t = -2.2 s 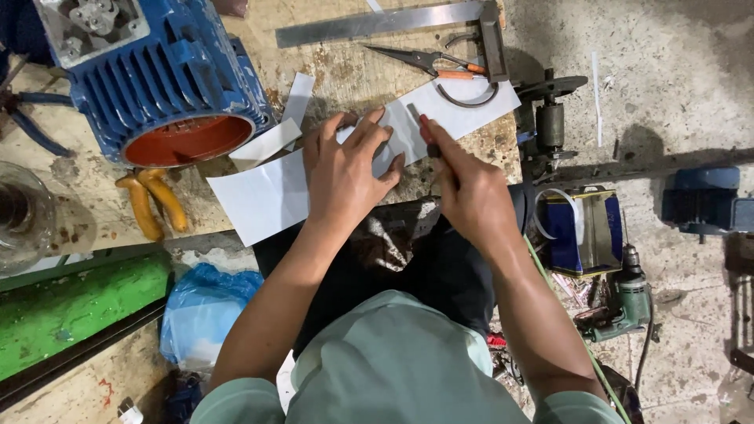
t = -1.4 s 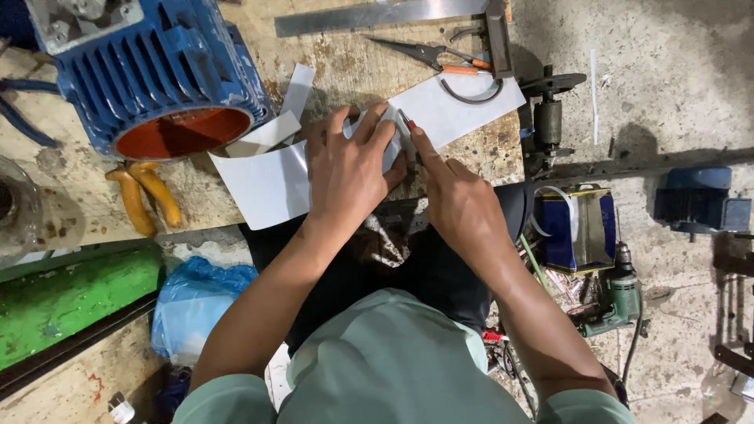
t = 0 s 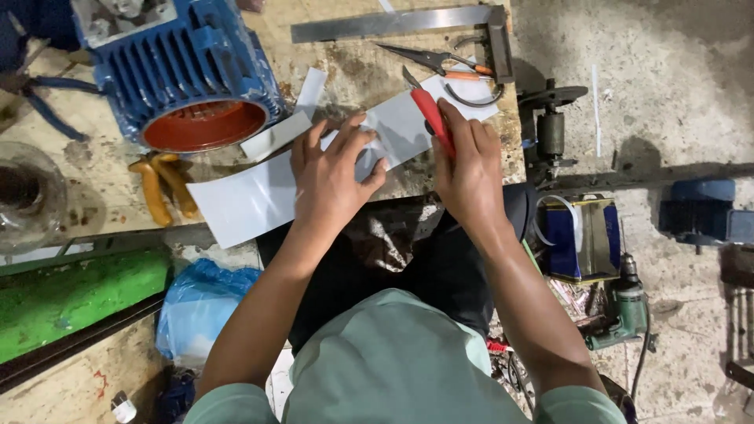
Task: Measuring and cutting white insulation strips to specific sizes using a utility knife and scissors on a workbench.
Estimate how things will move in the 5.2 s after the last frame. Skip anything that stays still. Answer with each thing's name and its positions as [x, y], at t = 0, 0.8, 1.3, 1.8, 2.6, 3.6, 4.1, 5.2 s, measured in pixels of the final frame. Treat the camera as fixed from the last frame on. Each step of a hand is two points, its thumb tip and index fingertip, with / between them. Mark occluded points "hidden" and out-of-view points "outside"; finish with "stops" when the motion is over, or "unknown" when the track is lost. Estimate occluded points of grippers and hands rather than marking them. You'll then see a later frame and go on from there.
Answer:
long white insulation strip: [353, 151] [338, 155] [340, 156] [356, 145] [343, 156] [339, 158] [342, 157] [354, 149]
red utility knife: [431, 114] [410, 92] [414, 101] [424, 102] [416, 105] [412, 107] [416, 107] [419, 107]
left hand: [383, 159]/[373, 138] [392, 187]/[397, 158] [449, 196]/[414, 115] [428, 210]/[365, 135] [343, 229]/[309, 183] [307, 227]/[263, 196] [321, 220]/[270, 193] [337, 182]/[333, 162]
right hand: [437, 138]/[439, 103] [402, 104]/[432, 74] [426, 117]/[437, 80] [426, 125]/[439, 84] [433, 126]/[433, 92] stops

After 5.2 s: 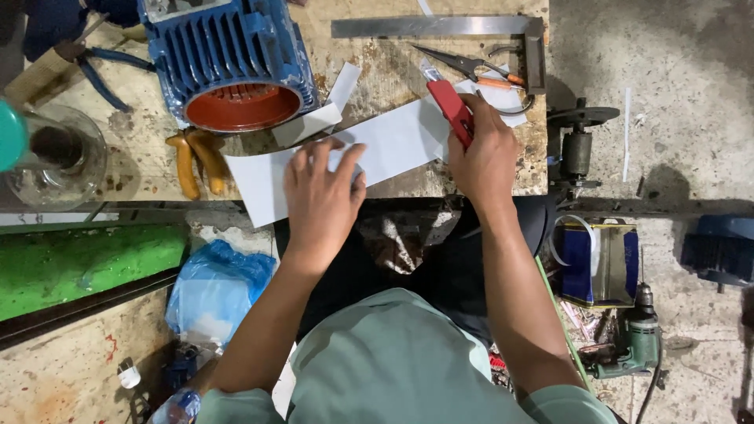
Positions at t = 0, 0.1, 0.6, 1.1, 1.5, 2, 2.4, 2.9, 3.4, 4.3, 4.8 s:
long white insulation strip: [379, 145] [379, 141] [386, 141] [395, 138] [380, 139] [363, 164] [351, 192] [457, 216] [501, 118] [399, 183] [306, 182]
red utility knife: [450, 107] [449, 106] [450, 107] [449, 110] [449, 102] [447, 95] [428, 85] [440, 94] stops
left hand: [360, 175]/[358, 156] [363, 179]/[368, 158] [391, 159]/[370, 155] [408, 160]/[404, 144] [428, 152]/[412, 113] [436, 220]/[426, 153] [385, 221]/[402, 210] [454, 265]/[416, 280] [391, 198]/[398, 213] [424, 182]/[417, 166] [432, 156]/[407, 155]
right hand: [462, 135]/[462, 100] [461, 136]/[463, 100] [460, 136]/[463, 100] [457, 133]/[460, 98] [444, 123]/[467, 90] [445, 121]/[457, 86] [431, 109]/[437, 76] [517, 141]/[459, 163] [539, 98]/[528, 103] [542, 152]/[529, 158] [435, 158]/[440, 172]

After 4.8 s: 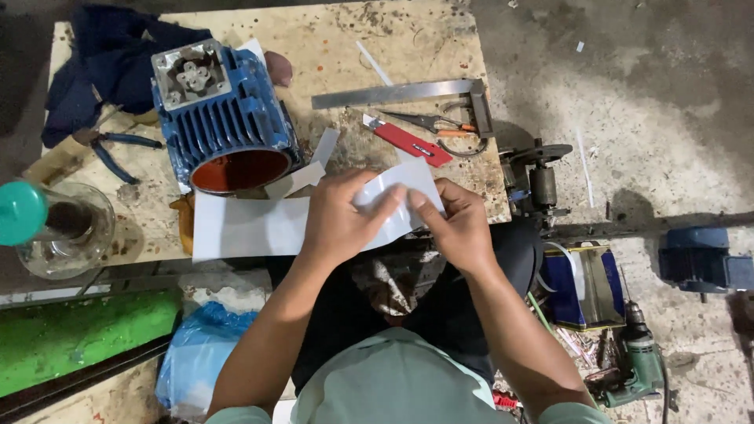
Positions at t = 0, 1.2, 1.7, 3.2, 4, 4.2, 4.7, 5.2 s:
long white insulation strip: [300, 224] [275, 224] [284, 227] [339, 218] [341, 222] [341, 222] [341, 225] [342, 230]
scissors with orange-wrapped handle: [431, 122] [442, 170] [460, 183] [432, 263] stops
left hand: [403, 193]/[384, 195] [369, 184]/[364, 191] [390, 194]/[375, 206] [390, 177]/[370, 193] [389, 180]/[372, 193] [396, 179]/[380, 194] [393, 181]/[378, 195] [394, 187]/[374, 204]
right hand: [407, 196]/[413, 207] [414, 226]/[422, 185] [413, 213]/[429, 205] [435, 281]/[416, 288] [433, 285]/[413, 291] [433, 288]/[416, 289] stops

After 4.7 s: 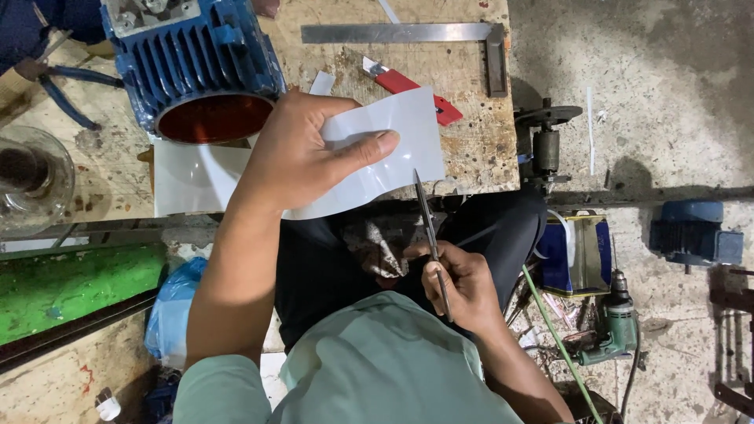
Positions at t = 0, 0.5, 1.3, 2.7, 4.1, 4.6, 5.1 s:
long white insulation strip: [330, 191] [332, 197] [321, 200] [272, 180] [266, 185] [270, 197] [317, 194]
scissors with orange-wrapped handle: [431, 238] [431, 236] [430, 230] [428, 215] [449, 172] [473, 190] [429, 241]
left hand: [393, 141]/[374, 156] [395, 147]/[370, 167] [389, 157]/[365, 175] [401, 168]/[380, 182] [398, 168]/[385, 173] [392, 177]/[377, 178] [391, 138]/[394, 126]
right hand: [430, 262]/[411, 255] [430, 260]/[410, 254] [428, 254]/[407, 248] [424, 237]/[404, 238] [411, 196]/[415, 200] [425, 194]/[433, 197] [423, 266]/[408, 268]

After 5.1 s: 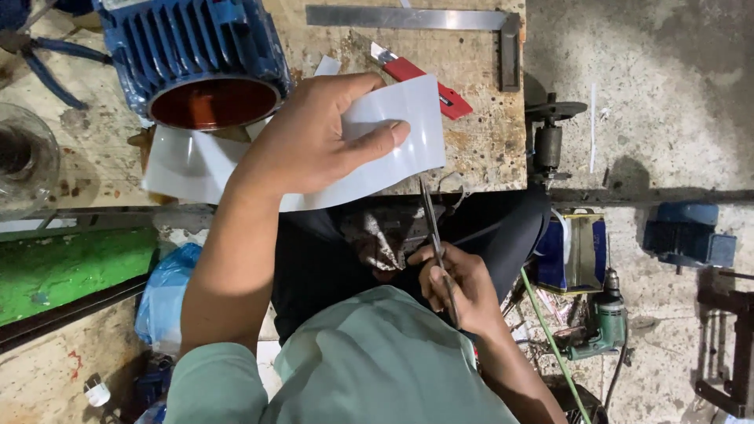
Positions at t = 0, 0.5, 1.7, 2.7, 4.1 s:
long white insulation strip: [324, 188] [326, 194] [327, 197] [337, 200] [342, 196]
scissors with orange-wrapped handle: [435, 238] [436, 239] [432, 235] [439, 233] [437, 216]
left hand: [406, 131]/[408, 118] [417, 144]/[352, 140] [417, 144]/[351, 146] [416, 137]/[407, 140] [420, 136]/[399, 145]
right hand: [429, 264]/[411, 264] [432, 264]/[409, 263] [429, 264]/[405, 260] [433, 261]/[411, 250] [430, 243]/[407, 235]

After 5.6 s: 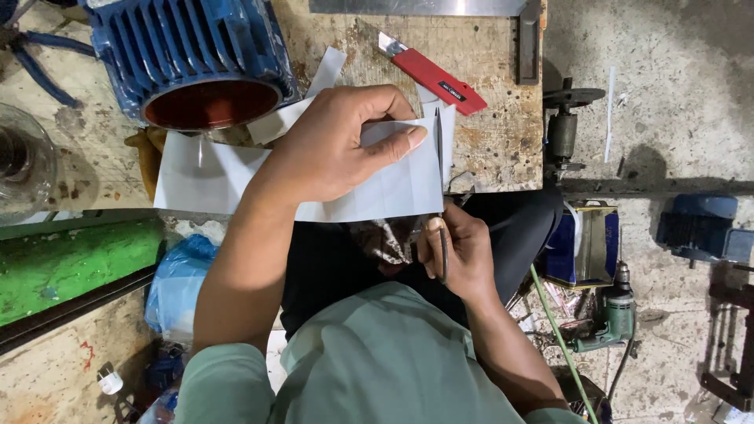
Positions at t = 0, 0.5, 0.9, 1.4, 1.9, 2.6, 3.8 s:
long white insulation strip: [336, 200] [278, 167] [333, 203] [348, 187] [351, 189] [350, 192] [351, 198]
scissors with orange-wrapped handle: [442, 194] [466, 174] [480, 187] [456, 243] [447, 242] stops
left hand: [422, 135]/[403, 142] [432, 147]/[414, 147] [425, 160]/[400, 154] [432, 131]/[420, 127] [433, 136]/[418, 132] [430, 140]/[412, 138] [434, 150]/[425, 127]
right hand: [429, 218]/[423, 238] [435, 199]/[437, 202] [445, 205]/[446, 206] [452, 271]/[425, 268] [444, 271]/[418, 261] [443, 276]/[418, 266] [442, 269]/[415, 253]

